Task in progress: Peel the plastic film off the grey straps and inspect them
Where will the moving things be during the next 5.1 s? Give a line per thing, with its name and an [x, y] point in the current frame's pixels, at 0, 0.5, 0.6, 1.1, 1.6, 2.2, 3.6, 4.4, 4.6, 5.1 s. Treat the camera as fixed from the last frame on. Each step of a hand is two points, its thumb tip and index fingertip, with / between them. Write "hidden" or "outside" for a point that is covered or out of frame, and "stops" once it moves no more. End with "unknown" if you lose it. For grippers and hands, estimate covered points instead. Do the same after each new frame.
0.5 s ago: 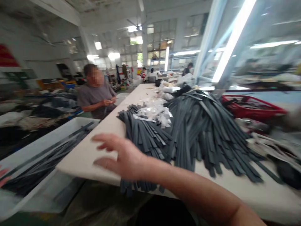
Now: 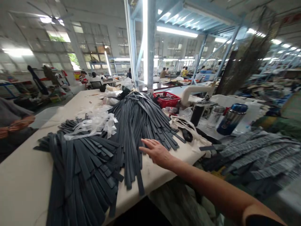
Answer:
grey strap: [135, 148] [136, 145] [138, 144] [169, 171] [205, 199] [156, 183] [177, 170] [171, 212] [177, 193] [194, 213]
clear plastic film sleeve: hidden hidden hidden [105, 128] [126, 152] [131, 169] [157, 167] [163, 181] [162, 177] [159, 174]
right hand: [149, 153]/[139, 150] [140, 163]/[138, 167] [142, 159]/[141, 166] [195, 180]/[196, 190] [194, 191]/[188, 201] [141, 155]/[138, 159] [175, 174]/[172, 177] [177, 195]/[171, 204] [181, 188]/[176, 192] [199, 222]/outside

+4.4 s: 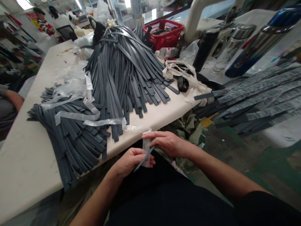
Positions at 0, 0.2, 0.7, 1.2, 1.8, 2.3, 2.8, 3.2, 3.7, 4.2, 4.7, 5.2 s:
grey strap: [147, 157] [154, 143] [170, 154] [170, 154] [170, 157] [180, 167] [181, 170] [125, 181] [90, 218] [76, 220] outside [85, 197]
clear plastic film sleeve: [143, 134] [143, 131] [140, 128] [141, 130] [142, 134] [154, 145] [155, 146] [63, 161] outside outside outside [71, 205]
left hand: [150, 156]/[152, 159] [153, 153]/[155, 156] [149, 135]/[149, 136] [151, 136]/[151, 137] [161, 144]/[160, 142] [171, 156]/[173, 154] [182, 170]/[184, 164] [96, 189]/[106, 176] outside outside/[84, 204] outside/[79, 201] [92, 196]/[103, 179]
right hand: [155, 144]/[149, 151] [159, 138]/[153, 142] [174, 159]/[178, 167] [172, 157]/[176, 165] [168, 158]/[173, 166] [186, 172]/[187, 180] [190, 176]/[189, 183] [143, 177]/[143, 183] [108, 206]/[115, 207] [86, 220]/[101, 217] [81, 223]/[97, 218] [99, 195]/[103, 197]

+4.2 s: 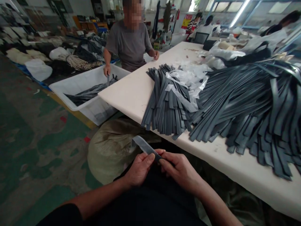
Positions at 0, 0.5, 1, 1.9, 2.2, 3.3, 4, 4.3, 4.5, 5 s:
grey strap: [153, 153] [152, 148] [160, 148] [162, 163] [154, 167] [194, 190] [190, 163] [151, 144] [107, 66] hidden
clear plastic film sleeve: [140, 142] [141, 138] [152, 142] [157, 158] [146, 160] [192, 191] [185, 161] [149, 144] [105, 66] hidden
left hand: [153, 154]/[160, 152] [160, 155]/[168, 149] [168, 154]/[173, 153] [147, 141]/[154, 147] [107, 127]/[112, 123] [196, 166]/[191, 174] [133, 137]/[133, 138] [103, 127]/[105, 129] [56, 84]/[74, 88] [132, 112]/[130, 112]
right hand: [160, 162]/[164, 173] [165, 162]/[167, 171] [167, 159]/[165, 162] [191, 169]/[180, 171] [205, 183]/[196, 188] [227, 142]/[212, 140] [254, 179]/[245, 173] [211, 133]/[208, 142] [173, 52]/[172, 50] [192, 144]/[185, 136]

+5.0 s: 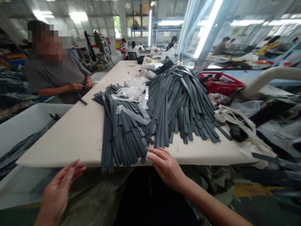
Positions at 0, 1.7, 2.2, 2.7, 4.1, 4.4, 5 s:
grey strap: hidden [248, 192] [166, 151] [189, 156] [194, 161] [179, 169] [179, 180]
clear plastic film sleeve: [132, 114] [148, 124] [145, 129] [147, 133] [162, 137] [155, 133] [154, 134]
left hand: [75, 168]/[78, 163] [154, 144]/[156, 146] [140, 133]/[138, 130] [172, 159]/[170, 157] [165, 149]/[162, 153] [167, 148]/[166, 151] [167, 157]/[162, 155]
right hand: [156, 160]/[147, 156] [219, 188]/[208, 191] [164, 149]/[156, 153] [184, 142]/[170, 144] [194, 164]/[188, 169] [182, 176]/[187, 187] [190, 197]/[186, 202]

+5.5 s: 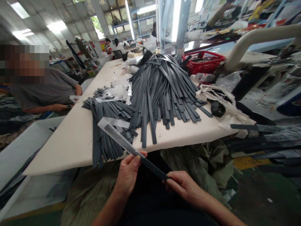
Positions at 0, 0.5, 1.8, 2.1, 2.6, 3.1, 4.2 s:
grey strap: [153, 168] [98, 179] [109, 195] [89, 192] [107, 190] [128, 188] [147, 191]
clear plastic film sleeve: [111, 126] outside [78, 201] outside [99, 186] [110, 180] [130, 178]
left hand: [142, 158]/[144, 155] [90, 184]/[93, 176] [80, 201]/[79, 204] [57, 202]/[57, 203] [103, 192]/[106, 191] [109, 184]/[107, 185] [139, 180]/[138, 184]
right hand: [165, 181]/[166, 188] [123, 176]/[126, 182] [122, 193]/[127, 198] [114, 191]/[123, 196] [112, 194]/[118, 199] [141, 187]/[132, 197] [164, 214]/[156, 208]

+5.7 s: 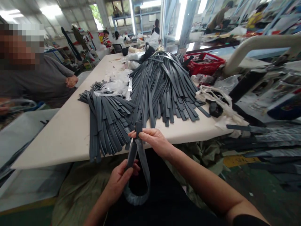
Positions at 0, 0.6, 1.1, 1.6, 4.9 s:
grey strap: [140, 200] [135, 192] [131, 165] outside hidden
clear plastic film sleeve: [140, 198] [134, 192] [131, 165] outside hidden
left hand: [134, 167]/[138, 163] [139, 163]/[142, 168] [64, 189]/[69, 185] outside [131, 107]/[130, 111]

